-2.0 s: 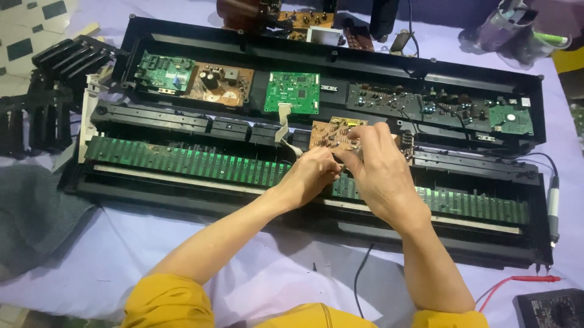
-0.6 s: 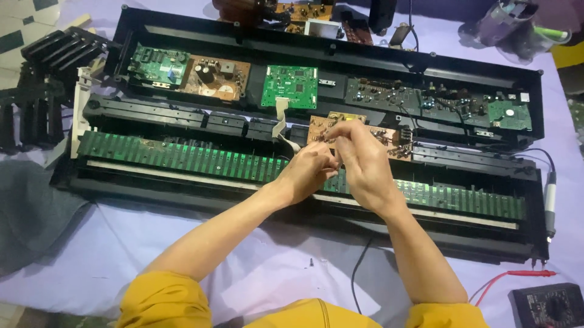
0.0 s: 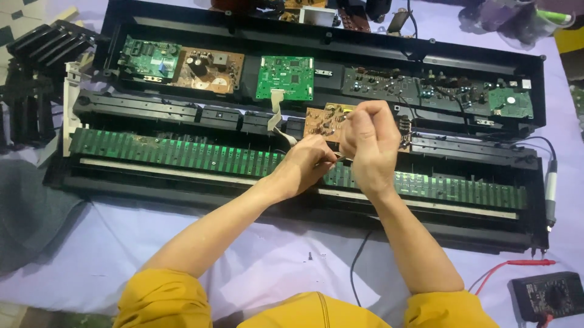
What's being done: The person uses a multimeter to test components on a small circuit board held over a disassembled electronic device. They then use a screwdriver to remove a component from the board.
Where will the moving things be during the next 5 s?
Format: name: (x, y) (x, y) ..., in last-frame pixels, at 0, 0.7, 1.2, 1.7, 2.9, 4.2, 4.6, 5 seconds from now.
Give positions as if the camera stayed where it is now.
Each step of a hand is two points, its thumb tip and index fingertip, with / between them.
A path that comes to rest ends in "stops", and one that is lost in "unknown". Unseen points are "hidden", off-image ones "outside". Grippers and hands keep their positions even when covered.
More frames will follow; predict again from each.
small clear-handled screwdriver with brass cap: hidden (347, 139) hidden hidden (339, 140) (334, 142) (344, 141) (344, 148)
right hand: (362, 110)/(345, 118) (335, 138)/(345, 125) (341, 120)/(330, 133) (349, 116)/(342, 115) (327, 138)/(325, 117) (328, 144)/(323, 129) (333, 144)/(328, 122) (344, 145)/(331, 129)

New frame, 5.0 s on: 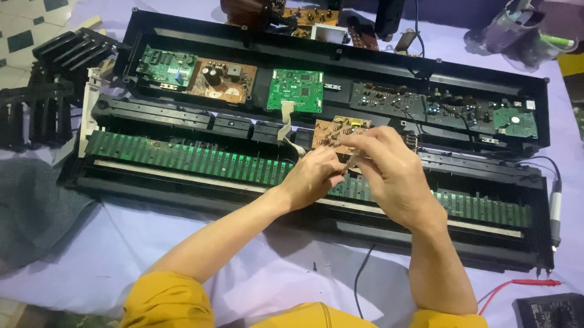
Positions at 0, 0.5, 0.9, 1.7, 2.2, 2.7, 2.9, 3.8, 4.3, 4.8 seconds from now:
small clear-handled screwdriver with brass cap: (353, 158) (352, 160) (334, 152) (353, 148) (359, 147) (369, 148) (368, 148) (382, 142) (365, 142) (375, 144)
left hand: (343, 177)/(342, 174) (344, 177)/(342, 174) (342, 176)/(337, 172) (339, 181)/(340, 174) (340, 178)/(340, 176) (339, 180)/(340, 172) (340, 179)/(341, 174) (337, 164)/(345, 161) (333, 152)/(339, 143) (336, 155)/(338, 143)
right hand: (353, 155)/(341, 140) (351, 153)/(336, 138) (337, 155)/(336, 139) (353, 153)/(346, 128) (362, 147)/(355, 124) (373, 145)/(372, 125) (372, 146)/(370, 125) (384, 139)/(393, 116) (367, 141)/(358, 132) (343, 149)/(344, 150)

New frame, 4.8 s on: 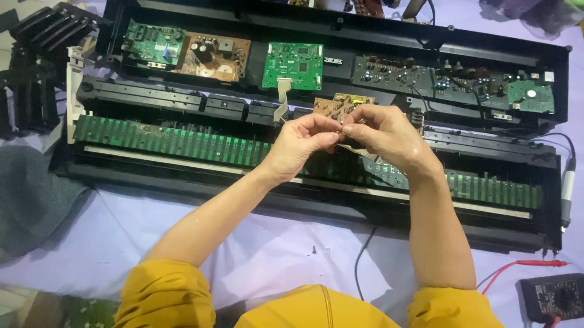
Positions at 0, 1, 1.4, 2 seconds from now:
small clear-handled screwdriver with brass cap: (380, 122) (404, 126) (421, 126) (415, 127)
left hand: (338, 135)/(339, 122) (340, 148)/(342, 144) (340, 157)/(343, 153) (340, 157)/(340, 156)
right hand: (345, 128)/(346, 130) (393, 108)/(384, 98) (425, 120)/(424, 107) (417, 120)/(417, 109)

